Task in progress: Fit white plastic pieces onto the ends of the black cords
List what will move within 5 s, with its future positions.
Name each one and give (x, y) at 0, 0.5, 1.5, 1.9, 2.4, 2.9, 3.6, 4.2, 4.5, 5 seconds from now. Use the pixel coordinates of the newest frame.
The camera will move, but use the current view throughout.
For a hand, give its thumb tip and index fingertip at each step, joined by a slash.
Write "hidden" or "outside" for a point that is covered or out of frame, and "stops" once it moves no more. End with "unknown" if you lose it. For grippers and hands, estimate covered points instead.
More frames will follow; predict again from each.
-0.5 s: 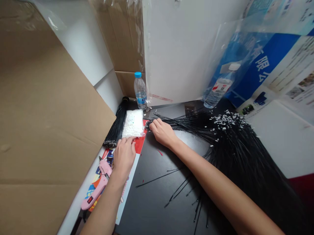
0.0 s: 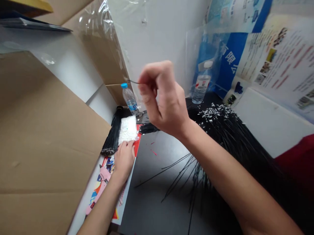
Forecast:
black cord: (133, 82) (149, 121) (160, 149) stops
left hand: (132, 146)/(134, 143) (133, 147)/(135, 148) (156, 147)/(156, 150) (159, 151)/(157, 151) (158, 150)/(159, 149) (158, 147)/(158, 148) (159, 149)/(160, 149) (158, 148)/(159, 150) (157, 149)/(158, 149) (159, 151)/(158, 149)
right hand: (143, 85)/(135, 89) (145, 128)/(146, 132) (161, 149)/(162, 152) stops

